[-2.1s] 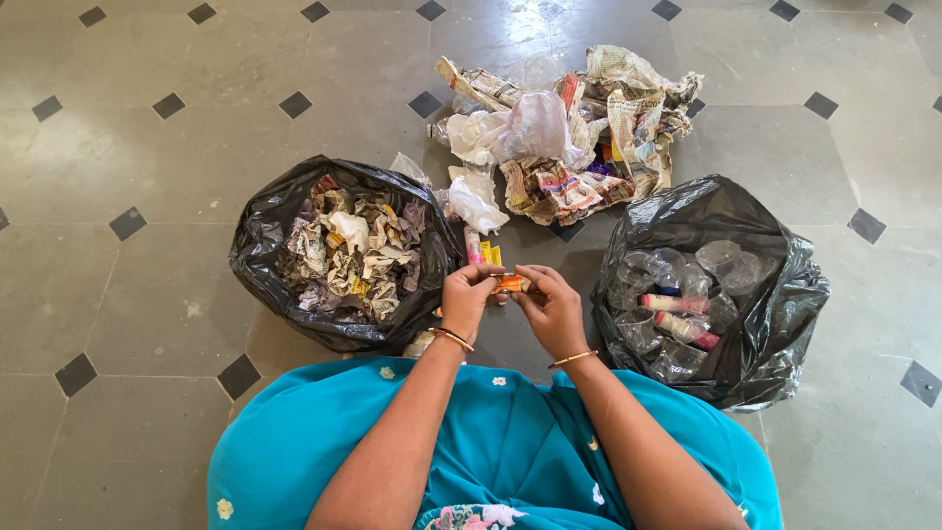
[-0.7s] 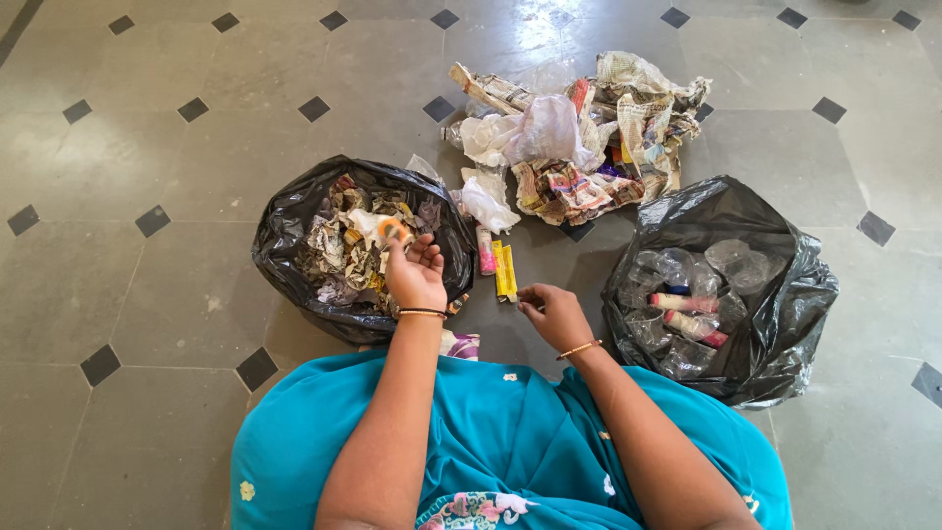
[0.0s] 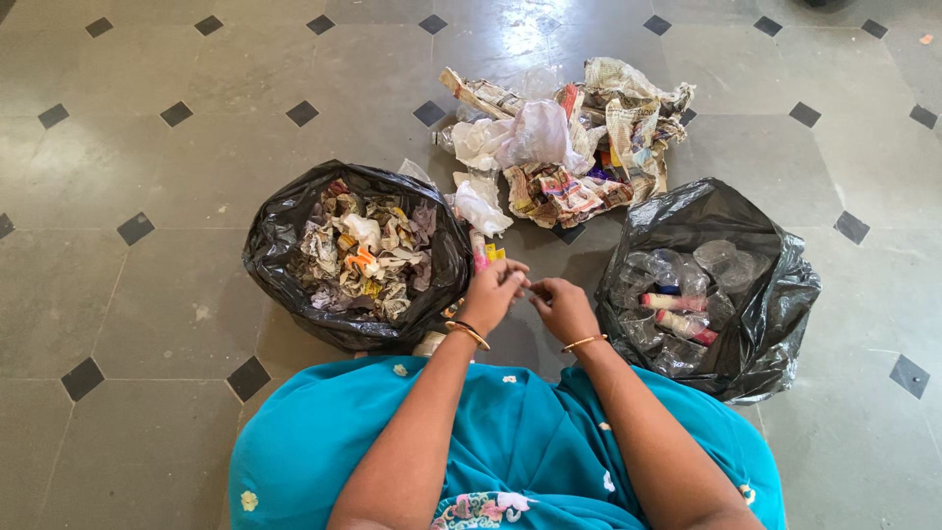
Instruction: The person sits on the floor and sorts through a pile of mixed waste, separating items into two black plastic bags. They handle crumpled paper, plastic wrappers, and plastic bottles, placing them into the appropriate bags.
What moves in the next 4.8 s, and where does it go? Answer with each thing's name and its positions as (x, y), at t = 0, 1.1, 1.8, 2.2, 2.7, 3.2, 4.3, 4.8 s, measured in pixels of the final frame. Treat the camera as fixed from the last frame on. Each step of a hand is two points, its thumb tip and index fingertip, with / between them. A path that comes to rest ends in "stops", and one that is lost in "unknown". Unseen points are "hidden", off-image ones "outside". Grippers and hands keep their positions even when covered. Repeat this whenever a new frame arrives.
crumpled red-printed newspaper: (562, 196) (545, 218) (539, 286) (524, 283) (539, 273) (519, 266) (534, 278) (548, 265)
left hand: (519, 273)/(525, 270) (519, 287)/(515, 270) (510, 280)/(511, 262) (496, 259)/(506, 253) (529, 279)/(529, 258) (503, 257)/(494, 255) (513, 268)/(506, 244) (530, 294)/(531, 269)
right hand: (532, 299)/(534, 289) (558, 239)/(559, 231) (558, 273)/(550, 264) (530, 277)/(538, 248) (546, 269)/(544, 260) (544, 266)/(549, 244) (548, 267)/(540, 266) (559, 259)/(559, 245)

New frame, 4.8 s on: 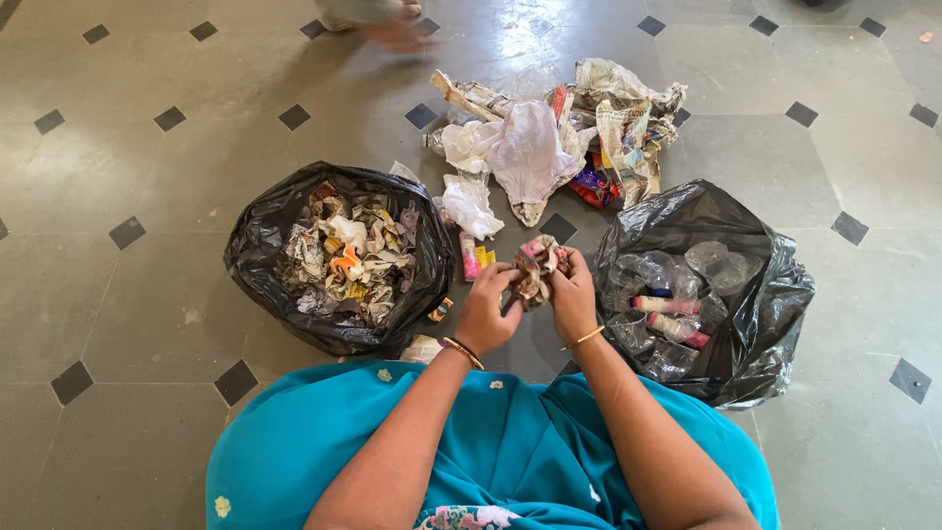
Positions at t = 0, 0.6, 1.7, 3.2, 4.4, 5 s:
crumpled red-printed newspaper: (536, 269) (523, 277) (497, 290) (490, 285) (514, 284) (523, 290)
left hand: (518, 299)/(519, 273) (488, 287)/(491, 257) (496, 287)/(480, 277) (488, 280)/(491, 263) (512, 285)/(504, 278) (522, 287)/(512, 290)
right hand: (548, 263)/(548, 249) (532, 270)/(535, 251) (506, 298)/(501, 273) (510, 300)/(501, 267) (522, 276)/(523, 275) (530, 272)/(533, 282)

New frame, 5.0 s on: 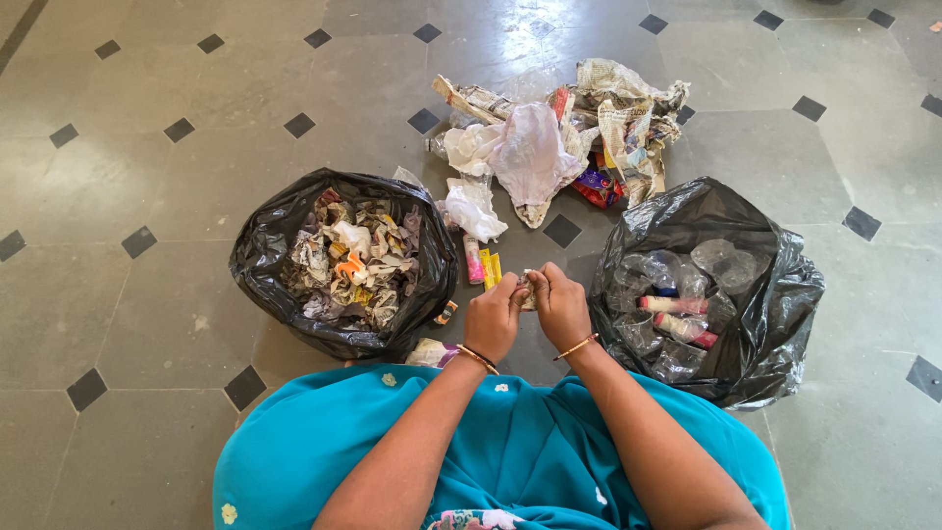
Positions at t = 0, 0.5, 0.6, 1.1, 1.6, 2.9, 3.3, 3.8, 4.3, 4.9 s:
crumpled red-printed newspaper: (527, 290) (530, 292) (530, 292) (406, 236) (296, 306) stops
pale lilac paper sheet: (531, 155) (531, 155) (531, 155) (531, 155) (531, 155) (531, 155) (525, 148) (527, 157) (535, 200) (535, 199)
crumpled cream paper: (471, 149) (471, 149) (471, 149) (471, 149) (471, 149) (471, 149) (471, 149) (471, 149) (490, 152) (495, 154)
left hand: (526, 287)/(516, 290) (529, 287)/(519, 289) (527, 287)/(518, 289) (389, 243)/(410, 251) (429, 246)/(439, 247) (525, 354)/(516, 336) (526, 357)/(519, 339) (528, 358)/(520, 340) (525, 351)/(519, 330) (512, 324)/(505, 281)
right hand: (533, 272)/(537, 282) (536, 272)/(542, 284) (535, 271)/(540, 282) (518, 289)/(526, 278) (510, 303)/(513, 297) (535, 281)/(537, 271) (524, 224)/(542, 196) (521, 240)/(539, 212) (537, 260)/(543, 267) (514, 226)/(522, 225)

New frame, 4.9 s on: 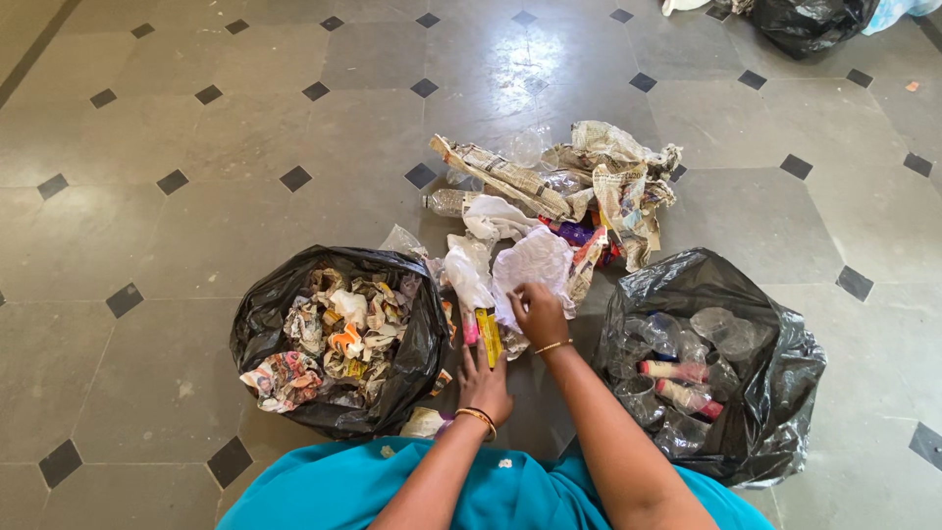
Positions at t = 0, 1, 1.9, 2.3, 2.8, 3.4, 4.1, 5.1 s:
pale lilac paper sheet: (531, 274) (517, 274) (509, 344) (508, 355) (508, 349) (509, 351) hidden hidden
crumpled off-white newspaper: (614, 147) (605, 170) (569, 252) (570, 277) (551, 261) (543, 269) (546, 348) (526, 366)
long folded newspaper: (500, 177) (500, 177) (465, 245) (475, 260) stops
torn newspaper with yellow print: (627, 208) (626, 221) (602, 299) (603, 318) (588, 324) stops
left hand: (508, 395)/(501, 348) (520, 380)/(504, 349) (527, 396)/(511, 364) (523, 399)/(510, 364) (524, 396)/(512, 364) (527, 391)/(513, 360) (513, 364)/(499, 316) (502, 355)/(489, 340)
right hand: (509, 295)/(518, 293) (559, 225)/(567, 189) (535, 325)/(534, 285) (539, 341)/(534, 314) (572, 288)/(588, 258) (574, 291)/(570, 273) (559, 350)/(575, 323) (562, 361)/(557, 346)

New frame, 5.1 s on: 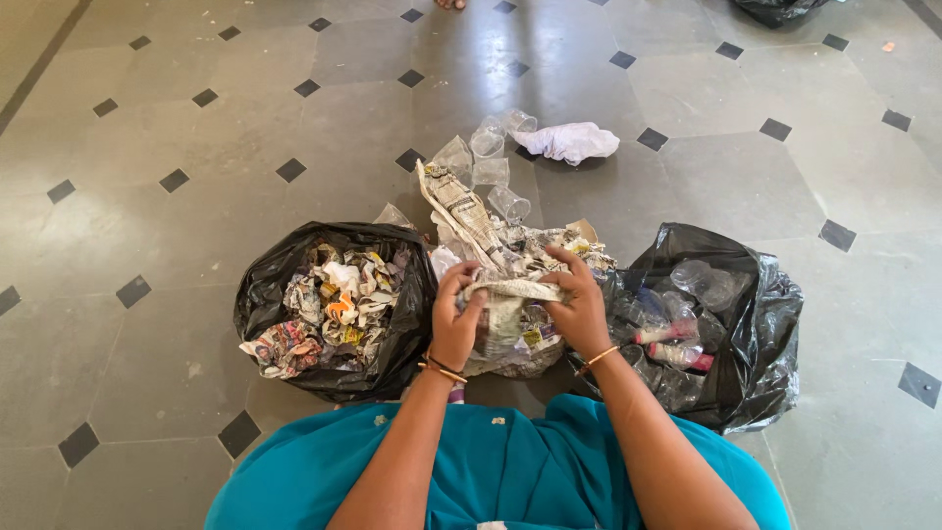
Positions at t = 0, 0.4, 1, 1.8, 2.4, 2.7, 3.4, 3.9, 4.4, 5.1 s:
crumpled off-white newspaper: (514, 306) (536, 318) (514, 296) (511, 298) (513, 299) (498, 292) (507, 316) (518, 308) (507, 306) (518, 312)
left hand: (488, 292)/(476, 280) (513, 313)/(511, 293) (499, 301)/(490, 279) (498, 298)/(492, 290) (516, 316)/(498, 285) (494, 303)/(488, 284) (494, 323)/(498, 302) (516, 329)/(515, 292) (498, 314)/(488, 299) (506, 313)/(509, 297)
right hand: (545, 295)/(540, 282) (558, 291)/(557, 290) (517, 316)/(530, 276) (515, 327)/(522, 285) (517, 320)/(522, 285) (552, 303)/(579, 240) (514, 334)/(510, 289) (523, 311)/(519, 299) (522, 320)/(520, 290) (528, 315)/(522, 291)

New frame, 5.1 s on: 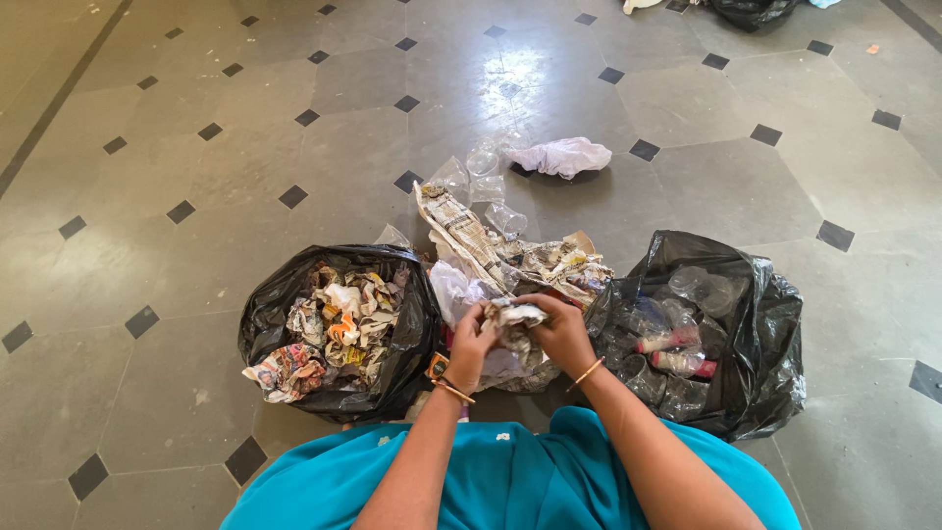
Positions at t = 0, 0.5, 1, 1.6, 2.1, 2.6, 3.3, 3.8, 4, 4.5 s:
crumpled off-white newspaper: (514, 321) (506, 323) (515, 330) (496, 326) (515, 315) (500, 322) (523, 315) (500, 309) stops
left hand: (502, 323)/(504, 307) (507, 329)/(499, 301) (501, 336)/(506, 298) (482, 325)/(488, 305) (517, 338)/(510, 297) (493, 324)/(493, 304) (525, 334)/(511, 298) (501, 317)/(490, 297) (503, 318)/(491, 296) (511, 326)/(496, 292)
right hand: (524, 323)/(516, 300) (522, 331)/(505, 302) (520, 327)/(510, 308) (502, 343)/(497, 310) (531, 322)/(518, 296) (503, 338)/(499, 303) (535, 309)/(524, 298) (509, 329)/(503, 301) (510, 319)/(506, 299) (516, 313)/(516, 291)

